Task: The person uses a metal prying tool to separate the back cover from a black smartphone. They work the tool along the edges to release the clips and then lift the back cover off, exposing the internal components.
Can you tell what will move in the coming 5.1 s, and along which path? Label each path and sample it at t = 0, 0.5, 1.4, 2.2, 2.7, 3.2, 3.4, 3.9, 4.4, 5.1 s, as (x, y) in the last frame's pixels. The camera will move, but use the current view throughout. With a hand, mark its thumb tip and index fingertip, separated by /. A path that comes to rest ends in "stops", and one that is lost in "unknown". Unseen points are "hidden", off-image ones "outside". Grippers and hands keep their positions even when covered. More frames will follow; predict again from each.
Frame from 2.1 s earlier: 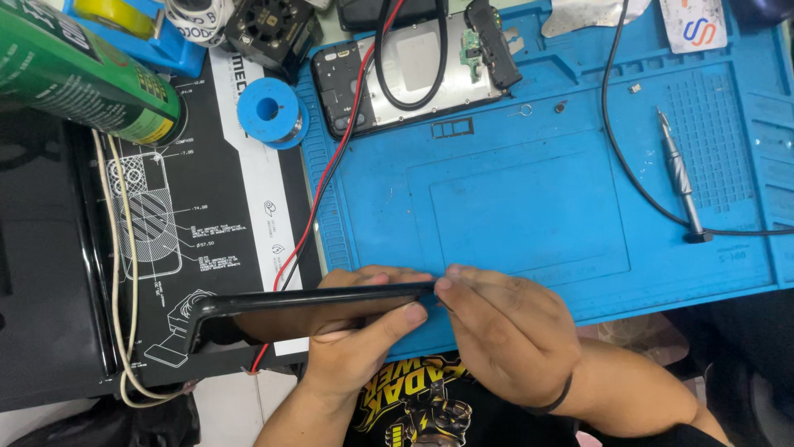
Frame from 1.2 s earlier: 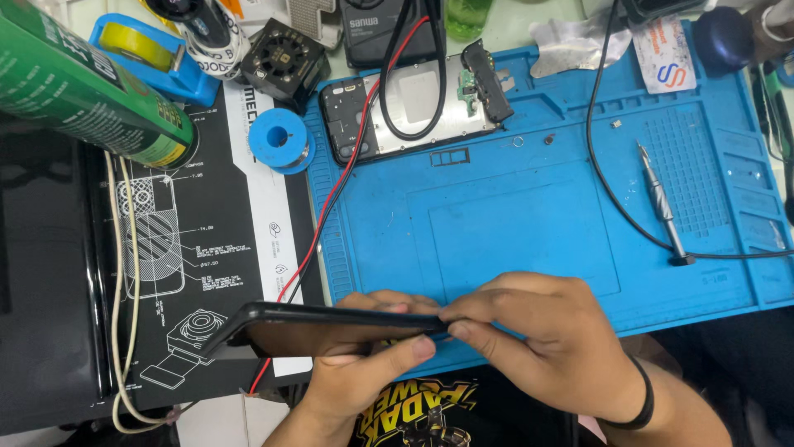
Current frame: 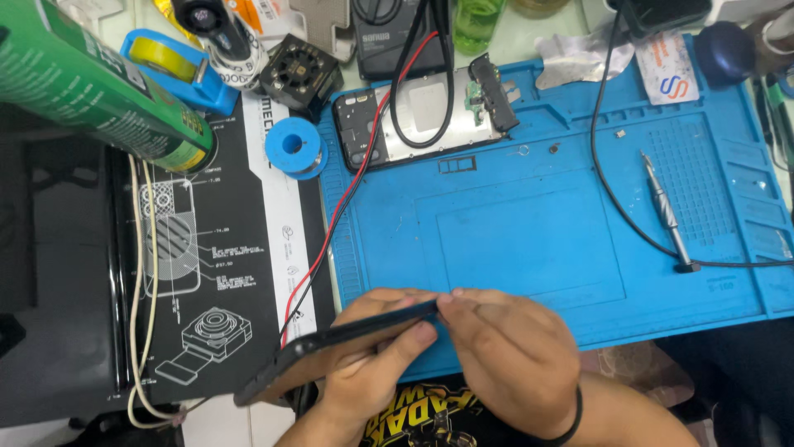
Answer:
black smartphone: (333, 348) (337, 329) (348, 320) (346, 329) (349, 334) (349, 333) (352, 340) (349, 325) (352, 315) (356, 313)
thin metal prying tool: hidden hidden (458, 311) hidden hidden hidden hidden hidden hidden (442, 316)
left hand: (427, 331)/(413, 308) (428, 340)/(419, 321) (406, 336)/(402, 301) (405, 337)/(402, 308) (406, 347)/(389, 311) (410, 350)/(396, 315) (416, 350)/(399, 316) (410, 339)/(407, 311) (408, 331)/(413, 297) (404, 337)/(397, 299)
right hand: (452, 307)/(446, 292) (451, 322)/(452, 310) (457, 322)/(458, 295) (456, 321)/(459, 305) (458, 329)/(460, 311) (462, 331)/(462, 315) (458, 325)/(460, 311) (455, 322)/(452, 306) (451, 318)/(455, 305) (444, 319)/(453, 301)

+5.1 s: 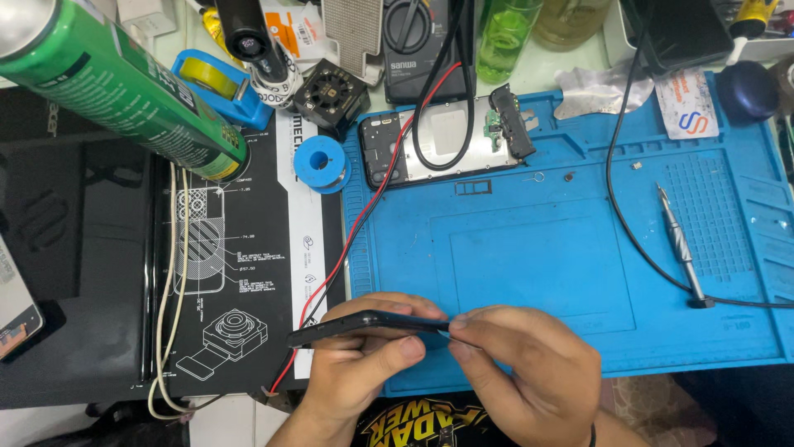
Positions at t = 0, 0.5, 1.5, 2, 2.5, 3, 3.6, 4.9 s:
black smartphone: (368, 325) (370, 323) (373, 342) (377, 329) (379, 335) (384, 351) (387, 352) (452, 332)
thin metal prying tool: (452, 335) (438, 331) (452, 331) (465, 347) (453, 344) (450, 336) (458, 343) (549, 341)
left hand: (413, 352)/(408, 314) (413, 343)/(413, 314) (419, 359)/(414, 329) (402, 349)/(387, 312) (405, 355)/(390, 318) (426, 362)/(405, 331) (426, 371)/(414, 335) (482, 362)/(482, 325)
right hand: (453, 338)/(463, 321) (437, 325)/(447, 317) (449, 339)/(450, 325) (460, 351)/(464, 332) (449, 344)/(463, 329) (454, 344)/(472, 334) (462, 348)/(476, 336) (553, 353)/(540, 336)

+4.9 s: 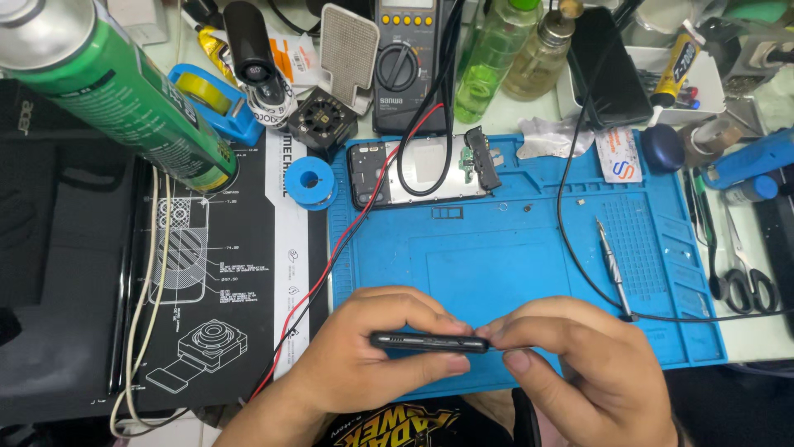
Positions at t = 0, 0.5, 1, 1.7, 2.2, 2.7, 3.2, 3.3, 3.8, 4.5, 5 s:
black smartphone: (429, 341) (432, 347) (449, 350) (455, 340) (462, 332) (457, 331) (452, 335) (451, 333) (450, 340) (448, 328) (455, 331)
thin metal prying tool: (511, 348) (510, 351) (519, 360) (529, 344) (536, 333) (507, 336) (474, 354) (471, 351) (495, 347) (465, 350) (461, 355)
left hand: (455, 367)/(456, 334) (457, 373)/(459, 342) (481, 378)/(480, 345) (488, 363)/(483, 333) (489, 361)/(482, 329) (492, 363)/(489, 327) (477, 356)/(482, 327) (476, 356)/(482, 327) (486, 364)/(478, 335) (484, 358)/(484, 329) (482, 360)/(487, 330)
right hand: (514, 358)/(505, 344) (512, 363)/(507, 343) (519, 370)/(518, 347) (527, 346)/(510, 331) (545, 347)/(530, 316) (516, 358)/(520, 330) (487, 358)/(485, 354) (485, 360)/(486, 359) (505, 365)/(495, 335) (490, 356)/(481, 333) (477, 358)/(468, 351)

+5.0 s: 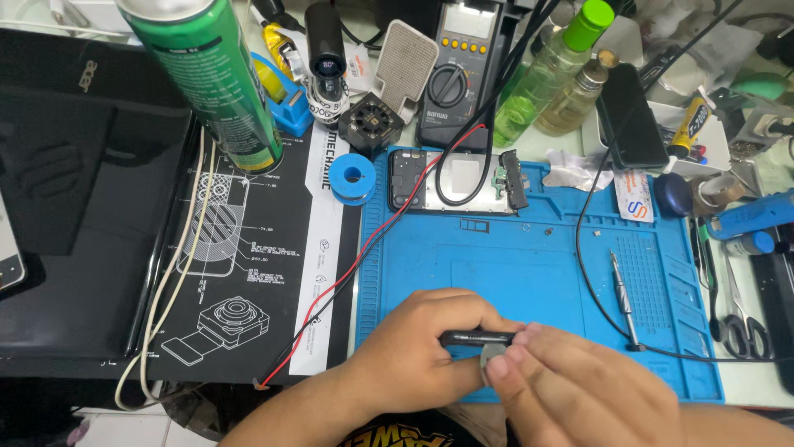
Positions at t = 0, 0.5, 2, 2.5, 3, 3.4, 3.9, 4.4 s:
black smartphone: (479, 338) (480, 337) (482, 350) (478, 358) (518, 357) (495, 314) (350, 349) (336, 340)
thin metal prying tool: (493, 356) (486, 356) (547, 367) (536, 370) (539, 354) (541, 344) (526, 379) (476, 379)
left hand: (504, 368)/(511, 340) (511, 369)/(514, 341) (509, 382)/(501, 347) (507, 389)/(501, 356) (514, 390)/(505, 339) (452, 335)/(393, 275) (390, 371)/(402, 330) (368, 369)/(376, 328)
right hand: (506, 363)/(503, 352) (495, 344)/(500, 353) (555, 382)/(572, 363) (545, 381)/(556, 371) (547, 438)/(542, 419) (537, 358)/(551, 345) (518, 393)/(525, 375) (472, 390)/(480, 370)

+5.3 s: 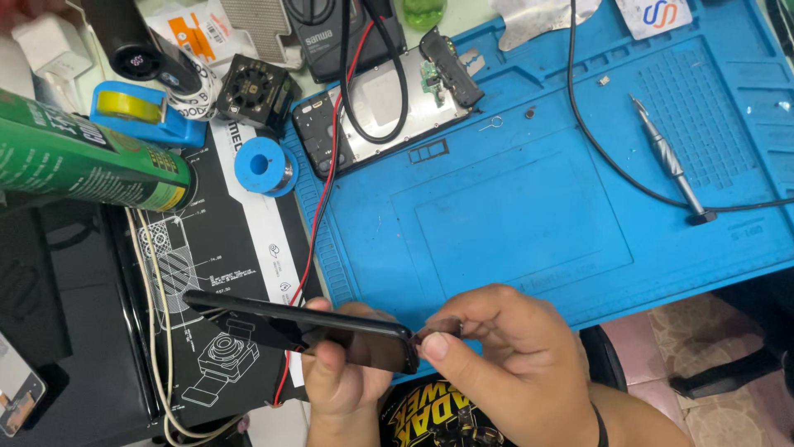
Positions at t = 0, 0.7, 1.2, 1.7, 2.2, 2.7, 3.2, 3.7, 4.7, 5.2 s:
black smartphone: (303, 328) (300, 340) (310, 343) (314, 355) (319, 352) (338, 361) (346, 346) (361, 334) (349, 366) (344, 365)
thin metal prying tool: (442, 329) (446, 340) (462, 335) (476, 354) (485, 358) (501, 354) (494, 322) (513, 324) (520, 344) (505, 340)
left hand: (327, 355)/(325, 305) (360, 359)/(335, 311) (376, 357)/(348, 315) (379, 374)/(355, 334) (387, 379)/(365, 338) (416, 380)/(389, 343) (417, 356)/(389, 320) (427, 358)/(411, 316) (432, 382)/(399, 343) (429, 373)/(404, 342)
right hand: (439, 347)/(443, 328) (436, 344)/(449, 330) (451, 343)/(458, 322) (471, 368)/(472, 346) (481, 370)/(482, 347) (498, 366)/(501, 347) (491, 336)/(496, 312) (508, 337)/(499, 319) (516, 359)/(510, 341) (486, 342)/(475, 326)

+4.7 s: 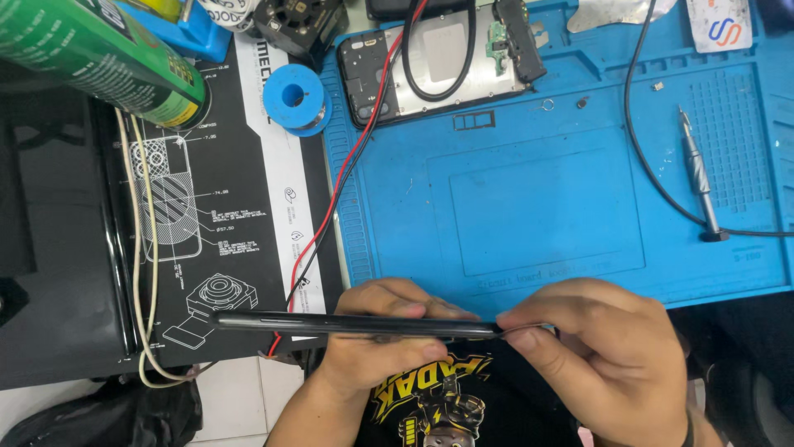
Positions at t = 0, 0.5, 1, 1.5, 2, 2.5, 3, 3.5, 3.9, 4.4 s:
black smartphone: (355, 325) (347, 324) (364, 311) (371, 288) (372, 287) (368, 298) (362, 301) (365, 308) (368, 298) (380, 306)
thin metal prying tool: (528, 327) (516, 321) (503, 315) hidden hidden hidden hidden (477, 312) (485, 296) (510, 307)
left hand: (433, 352)/(414, 310) (429, 343)/(413, 310) (439, 327)/(436, 300) (441, 312)/(439, 285) (441, 312)/(436, 280) (434, 322)/(428, 281) (438, 323)/(433, 287) (450, 325)/(446, 301) (447, 319)/(443, 291) (445, 326)/(433, 280)
right hand: (522, 340)/(520, 323) (499, 321)/(498, 304) (514, 319)/(511, 293) (508, 301)/(504, 278) (504, 293)/(514, 276) (511, 300)/(517, 277) (485, 303)/(493, 287) (483, 313)/(490, 303) (487, 303)/(487, 290) (510, 311)/(517, 293)

